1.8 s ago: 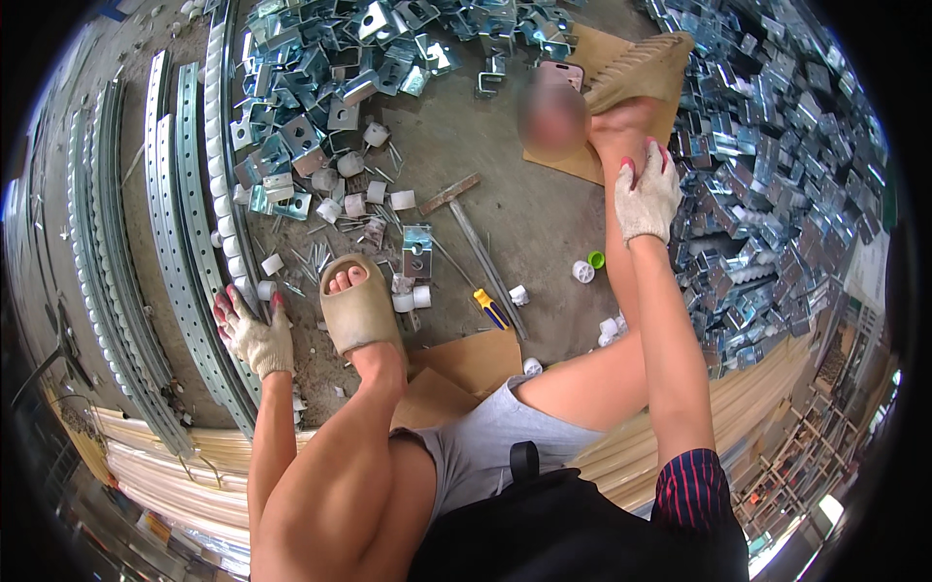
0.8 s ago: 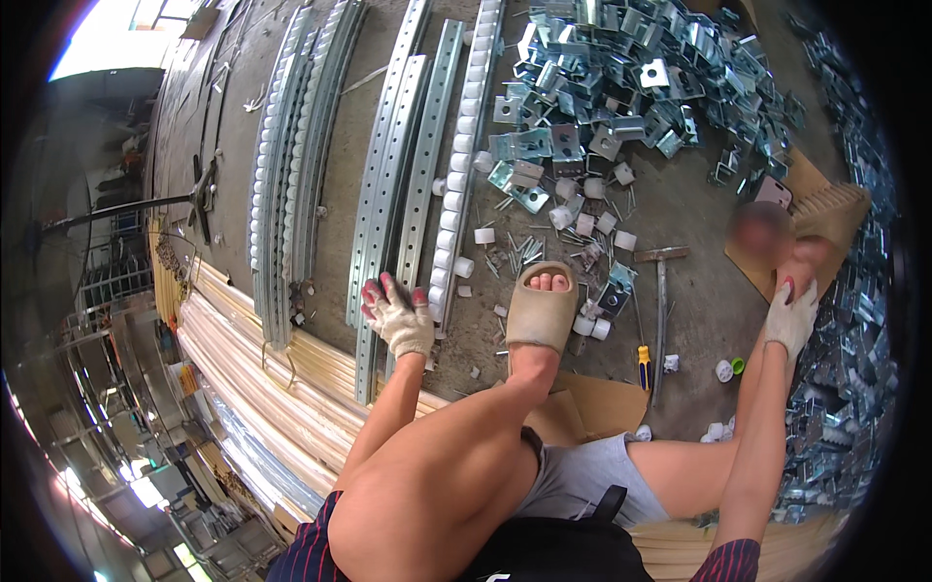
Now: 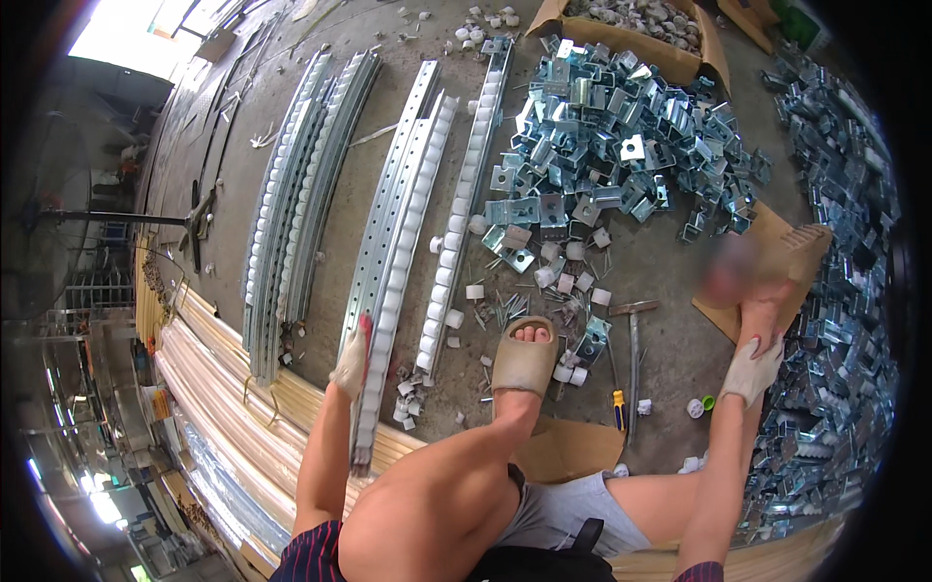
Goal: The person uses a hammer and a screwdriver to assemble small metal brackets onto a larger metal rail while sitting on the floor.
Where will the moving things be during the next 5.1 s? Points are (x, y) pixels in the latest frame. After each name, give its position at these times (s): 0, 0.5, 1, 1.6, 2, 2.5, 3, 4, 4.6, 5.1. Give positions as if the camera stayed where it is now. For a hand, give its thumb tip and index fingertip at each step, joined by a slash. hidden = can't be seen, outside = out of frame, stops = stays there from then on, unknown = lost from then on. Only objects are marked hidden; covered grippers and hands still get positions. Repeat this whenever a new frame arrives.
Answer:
metal rail with white rollers: (396, 276) (529, 328) (473, 401) (470, 412) (477, 412) (469, 416) (479, 416) stops
small metal bracket: (590, 348) (590, 348) (590, 348) (590, 348) (590, 348) (588, 344) (627, 356) (570, 338) stops
left hand: (365, 320)/(387, 331) (493, 513)/(493, 466) (480, 473)/(490, 440) (530, 351)/(540, 314) (533, 330)/(537, 323) (547, 369)/(536, 346) (553, 363)/(540, 345) (551, 381)/(539, 347) (550, 388)/(542, 340) (555, 387)/(545, 333)
right hand: (757, 336)/(779, 326) (591, 223)/(562, 225) (510, 337)/(520, 323) (529, 366)/(547, 325) (542, 367)/(553, 328) (598, 327)/(604, 315) (609, 346)/(619, 342) (566, 303)/(567, 312) (561, 291)/(559, 298) (554, 287)/(555, 302)

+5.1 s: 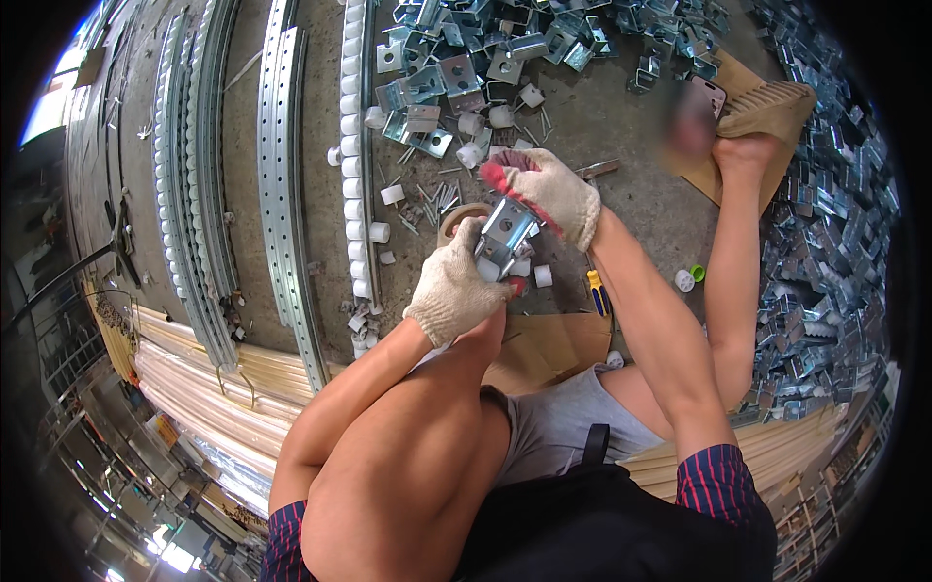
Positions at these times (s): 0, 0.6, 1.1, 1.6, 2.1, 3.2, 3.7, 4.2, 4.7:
metal rail with white rollers: (431, 354) (426, 354) (424, 356) (415, 356) (421, 358) (428, 356) (424, 349) (413, 355) (412, 360)
small metal bracket: (508, 224) (551, 221) (530, 234) (523, 229) (499, 228) (493, 248) (491, 235) (491, 212) (484, 224)
metal-handled hammer: (597, 175) (597, 175) (597, 175) (597, 175) (597, 175) (597, 175) (597, 175) (605, 217) (582, 194)
left hand: (514, 286)/(486, 223) (499, 287)/(473, 232) (489, 283)/(473, 228) (499, 288)/(476, 233) (515, 289)/(489, 243) (503, 289)/(475, 236) (487, 306)/(477, 255) (481, 282)/(463, 218) (479, 275)/(457, 219)
right hand: (482, 165)/(488, 183) (550, 166)/(547, 179) (531, 179)/(524, 198) (520, 173)/(517, 189) (483, 168)/(482, 188) (470, 196)/(466, 210) (548, 202)/(557, 192) (613, 244)/(620, 233) (606, 214)/(583, 174)

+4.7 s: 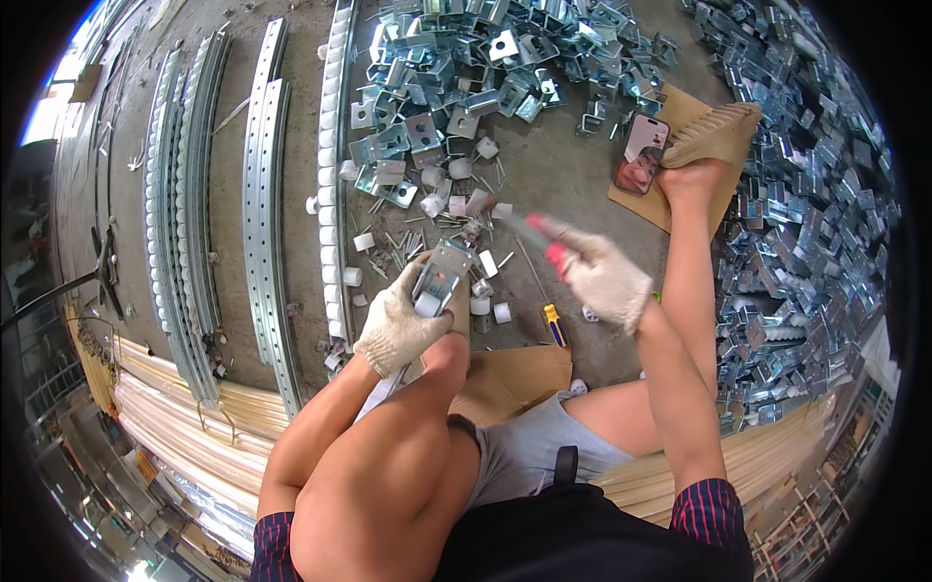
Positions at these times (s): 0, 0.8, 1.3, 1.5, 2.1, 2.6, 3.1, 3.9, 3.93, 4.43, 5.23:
metal rail with white rollers: (384, 390) (389, 379) (383, 378) (383, 378) (394, 364) (383, 360) (386, 357) (325, 376) (306, 379) (169, 406) (377, 359)
small metal bracket: (447, 266) (453, 266) (436, 255) (448, 251) (436, 253) hidden hidden hidden hidden (313, 421) hidden
metal-handled hammer: (530, 236) (496, 260) (564, 232) (564, 241) (552, 237) (558, 264) stops
left hand: (444, 312)/(425, 262) (463, 304)/(433, 260) (449, 288)/(428, 262) (449, 286)/(425, 262) (438, 300)/(409, 281) (447, 345)/(428, 318) (459, 336)/(441, 309) (265, 348)/(242, 324) (253, 346)/(231, 323) (191, 345)/(172, 318) (377, 404)/(364, 386)
right hand: (557, 252)/(535, 218) (534, 281)/(507, 252) (571, 264)/(576, 230) (566, 279)/(582, 240) (545, 262)/(562, 225) (382, 279)/(382, 239) (387, 296)/(398, 280) (361, 317)/(376, 305) (352, 324)/(364, 308) (444, 292)/(446, 273) (428, 273)/(432, 240)

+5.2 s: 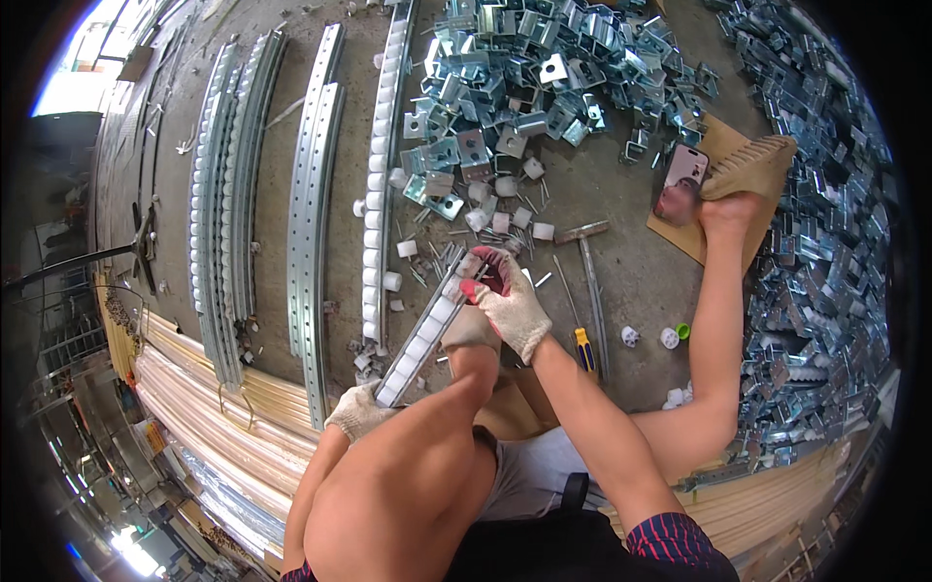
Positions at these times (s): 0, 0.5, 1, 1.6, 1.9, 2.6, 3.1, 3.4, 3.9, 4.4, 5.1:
metal rail with white rollers: (408, 364) (410, 383) (410, 383) (432, 383) (432, 378) (430, 376) (419, 373) (423, 376) (446, 373) (417, 380) (442, 378)
yellow-handled screwdriver: (580, 333) (580, 333) (578, 331) (571, 327) (554, 310) (534, 356) (525, 341) (536, 316) (533, 281) (544, 295) (552, 347)
stained white plastic roller: (470, 266) (486, 275) (492, 265) (509, 274) (506, 275) (504, 271) (490, 263) (504, 264) hidden hidden (548, 256)
left hand: (402, 408)/(391, 390) (488, 303)/(477, 274) (509, 285)/(498, 283) (516, 304)/(495, 277) (516, 303)/(498, 283) (508, 302)/(498, 281) (502, 299)/(495, 287) (511, 300)/(502, 280) (520, 300)/(505, 272) (497, 301)/(484, 263) (496, 320)/(467, 289)
right hand: (467, 285)/(473, 253) (502, 284)/(502, 262) (573, 351)/(588, 334) (589, 365)/(588, 337) (570, 344)/(574, 324) (526, 364)/(533, 346) (525, 363)/(524, 342) (536, 332)/(537, 313) (514, 285)/(527, 256) (552, 299)/(573, 263) (563, 383)/(567, 347)

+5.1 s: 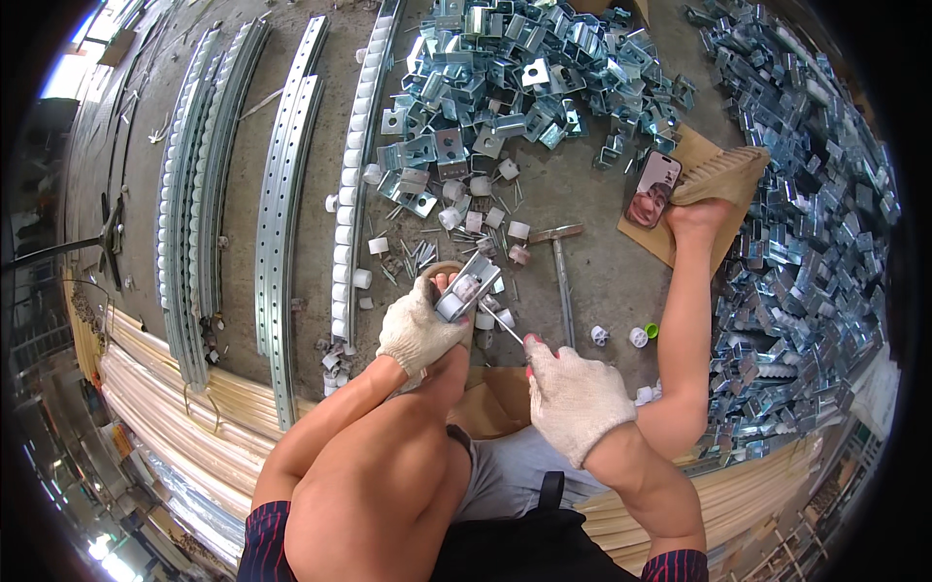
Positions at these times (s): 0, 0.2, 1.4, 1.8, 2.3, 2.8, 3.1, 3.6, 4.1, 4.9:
metal rail with white rollers: (412, 378) (411, 381) (409, 380) (413, 383) (406, 383) (410, 382) (407, 376) (397, 371) stops
yellow-handled screwdriver: (524, 345) (525, 346) (517, 350) (511, 341) (492, 332) (494, 327) (474, 358) (461, 344) (448, 339) (463, 327)
left hand: (466, 320)/(436, 288) (470, 316)/(441, 283) (470, 314)/(450, 273) (465, 320)/(448, 272) (469, 306)/(453, 271) (475, 307)/(454, 273) (466, 295)/(457, 278) (465, 303)/(449, 274) (463, 300)/(453, 275) (466, 293)/(452, 269)
right hand: (537, 380)/(539, 345) (541, 387)/(544, 345) (528, 387)/(535, 362) (526, 367)/(529, 354) (504, 365)/(514, 352) (499, 357)/(509, 343) (464, 370)/(483, 338) (457, 347)/(450, 330) (447, 320)/(438, 340) (456, 317)/(446, 334)

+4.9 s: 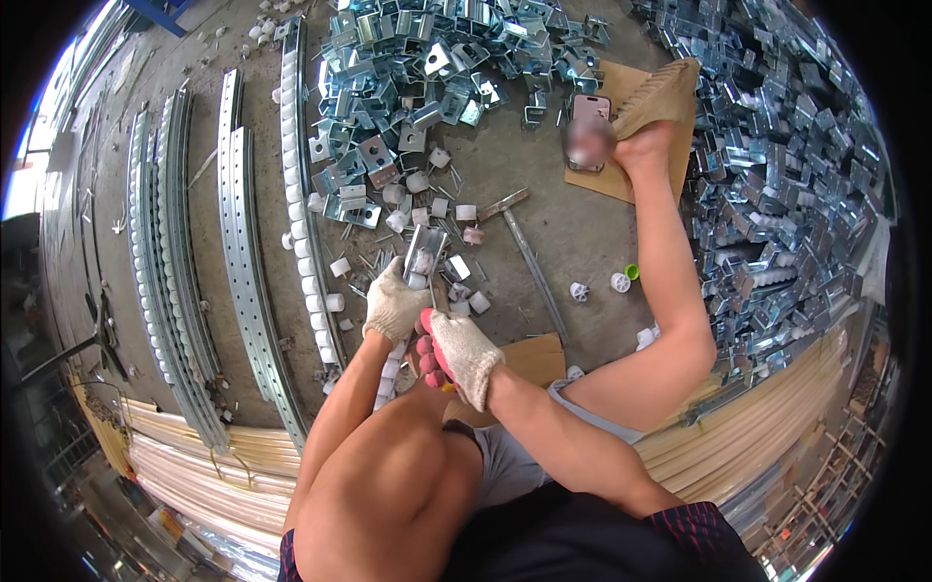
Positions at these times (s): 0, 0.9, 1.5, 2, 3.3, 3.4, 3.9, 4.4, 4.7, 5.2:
yellow-handled screwdriver: (435, 320) (454, 289) (458, 300) (460, 313) (469, 303) (472, 304) (454, 301) (465, 298) stops
right hand: (425, 313)/(421, 331) (464, 322)/(468, 316) (472, 326)/(469, 306) (473, 342)/(464, 308) (477, 323)/(470, 295) (478, 324)/(470, 298) (458, 319)/(458, 308) (464, 310)/(462, 306) (476, 317)/(464, 290) (479, 311)/(467, 282)

